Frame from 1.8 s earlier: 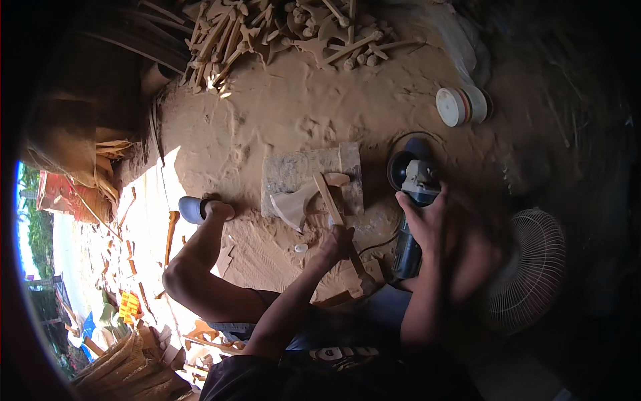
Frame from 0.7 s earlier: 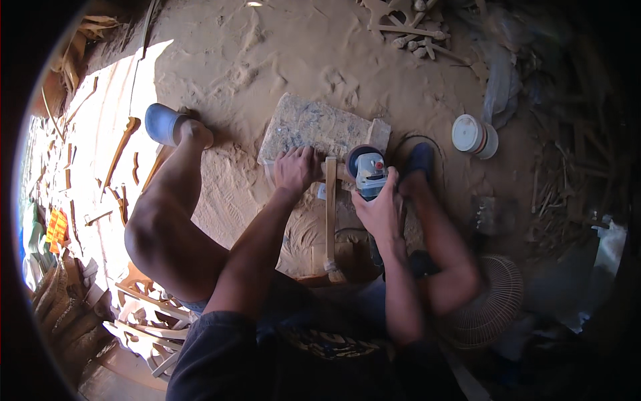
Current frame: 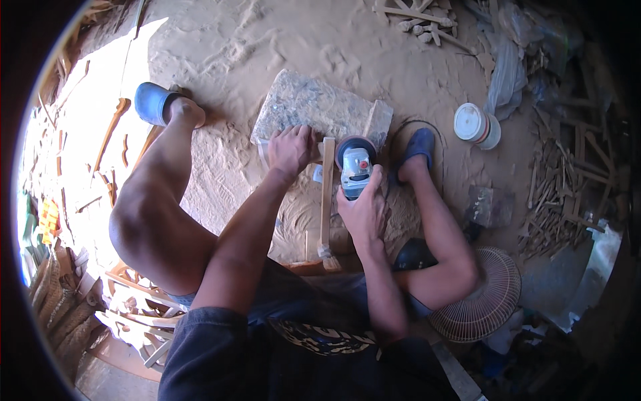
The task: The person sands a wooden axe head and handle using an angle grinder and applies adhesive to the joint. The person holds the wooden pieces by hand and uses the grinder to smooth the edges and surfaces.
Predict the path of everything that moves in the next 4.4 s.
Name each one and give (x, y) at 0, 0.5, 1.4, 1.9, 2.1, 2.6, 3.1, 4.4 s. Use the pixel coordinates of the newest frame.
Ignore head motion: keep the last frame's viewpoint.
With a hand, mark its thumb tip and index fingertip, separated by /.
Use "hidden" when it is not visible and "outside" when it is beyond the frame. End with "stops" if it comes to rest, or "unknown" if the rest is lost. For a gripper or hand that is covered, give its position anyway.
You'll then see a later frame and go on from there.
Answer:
wooden axe: (327, 165) (321, 170) (321, 194) (325, 180) (327, 174) (322, 169) (313, 172) (327, 160)
angle grinder: (357, 185) (387, 194) (375, 201) (361, 180) (359, 175) (357, 183) (351, 183) (374, 156)
left hand: (313, 134)/(306, 137) (306, 138)/(300, 142) (310, 184)/(304, 174) (322, 164)/(315, 159) (321, 157)/(315, 154) (317, 152)/(308, 148) (306, 150)/(300, 149) (322, 138)/(311, 138)
right hand: (343, 190)/(378, 167) (369, 196)/(408, 179) (365, 207)/(399, 180) (350, 187)/(384, 160) (347, 182)/(383, 156) (344, 189)/(381, 166) (339, 189)/(374, 166) (359, 149)/(384, 123)

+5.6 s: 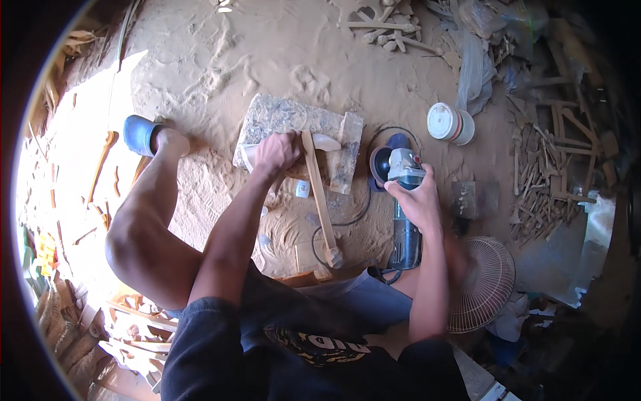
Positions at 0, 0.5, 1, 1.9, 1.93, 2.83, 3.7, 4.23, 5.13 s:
wooden axe: (311, 160) (320, 175) (328, 168) (330, 170) (330, 171) (327, 170) (328, 167) (327, 167) (333, 140)
angle grinder: (406, 190) (373, 178) (361, 172) (374, 177) (376, 176) (379, 176) (399, 182) (400, 180) (449, 188)
left hand: (299, 139)/(292, 137) (310, 158)/(302, 154) (314, 150)/(305, 149) (317, 150)/(309, 149) (317, 150)/(310, 149) (315, 149)/(310, 148) (316, 146)/(310, 148) (316, 145)/(310, 148) (321, 153)/(315, 120)
right hand: (391, 185)/(416, 166) (368, 186)/(390, 151) (354, 180)/(376, 147) (364, 187)/(394, 158) (365, 185)/(395, 157) (367, 182)/(398, 156) (383, 171)/(400, 155) (380, 169)/(397, 156) (449, 170)/(453, 164)

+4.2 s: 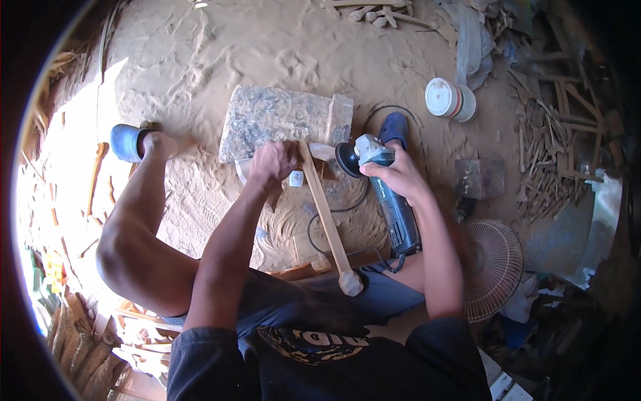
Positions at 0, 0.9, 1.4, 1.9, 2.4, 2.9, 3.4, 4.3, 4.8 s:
wooden axe: (309, 170) (309, 146) (353, 123) (316, 137) (315, 143) stops
angle grinder: (386, 180) (438, 186) (437, 191) (404, 176) (358, 176) (353, 173) (364, 169) (354, 160) (365, 155)
left hand: (296, 149)/(291, 152) (298, 161)/(290, 126) (320, 133)/(335, 103) (304, 171)/(295, 135) (304, 169)/(281, 130) stops
right hand: (364, 171)/(381, 155) (437, 168)/(441, 161) (442, 173)/(438, 170) (387, 176)/(424, 153) (350, 185)/(374, 149) (346, 183)/(369, 147) (354, 178)/(383, 146) (344, 170)/(372, 138) (356, 162)/(385, 134)

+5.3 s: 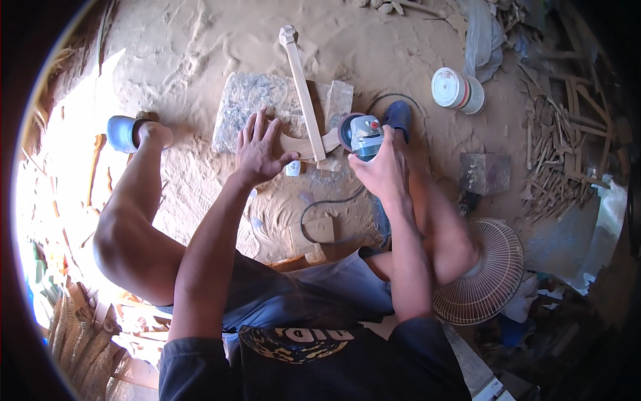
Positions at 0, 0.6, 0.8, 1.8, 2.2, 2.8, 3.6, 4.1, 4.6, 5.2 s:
angle grinder: (368, 149) (389, 148) (383, 152) (353, 156) (351, 156) (369, 144) (374, 152) (395, 165) (356, 177) (350, 179)
left hand: (300, 158)/(278, 119) (273, 152)/(244, 121) (271, 136)/(255, 119) (275, 122)/(263, 116) (278, 122)/(267, 116) (276, 126)/(264, 120) (273, 124)/(263, 116) (290, 152)/(293, 127) (298, 158)/(303, 125) (301, 158)/(308, 135)
right hand: (358, 154)/(391, 127) (373, 146)/(413, 124) (371, 155)/(409, 130) (343, 167)/(374, 134) (344, 167)/(371, 135) (360, 155)/(389, 126) (366, 162)/(396, 137) (381, 169)/(418, 144) (350, 187)/(376, 153) (343, 189)/(366, 153)

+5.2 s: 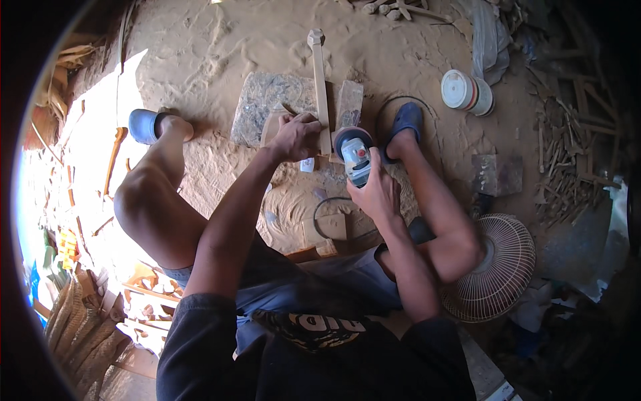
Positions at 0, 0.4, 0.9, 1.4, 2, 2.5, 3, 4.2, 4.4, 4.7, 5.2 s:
wooden axe: (324, 125) (324, 123) (324, 126) (326, 140) (323, 139) (329, 139) (318, 134) (285, 144) stops
angle grinder: (360, 171) (360, 169) (373, 155) (395, 158) (393, 182) (398, 180) (434, 163) (399, 153) (382, 164) (368, 183) (369, 177)
left hand: (314, 153)/(321, 131) (315, 152)/(322, 131) (313, 151)/(319, 131) (308, 161)/(318, 143) (304, 162)/(315, 145) (310, 164)/(320, 146) (311, 139)/(317, 117) (298, 179)/(296, 185) (300, 178)/(296, 188) (300, 180)/(298, 192) (300, 181)/(298, 194)
right hand: (353, 181)/(375, 147) (354, 179)/(376, 146) (363, 162)/(389, 133) (381, 158)/(410, 133) (378, 177)/(401, 154) (384, 176)/(407, 154) (426, 149)/(450, 140) (383, 153)/(420, 130) (367, 171)/(397, 137) (357, 194)/(379, 156) (357, 183)/(380, 149)

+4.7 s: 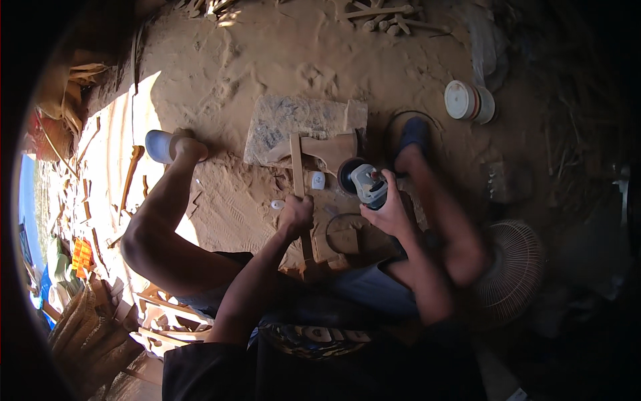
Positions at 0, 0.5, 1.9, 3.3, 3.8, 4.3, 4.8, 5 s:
angle grinder: (375, 196) (375, 191) (384, 170) (357, 171) (371, 156) (366, 143) (376, 140) (368, 150)
right hand: (365, 208)/(384, 170) (364, 197)/(385, 163) (372, 176)/(392, 142) (352, 178)/(362, 145) (363, 165)/(378, 134) (356, 150)/(373, 124) (363, 143)/(386, 119) (361, 154)/(381, 126)

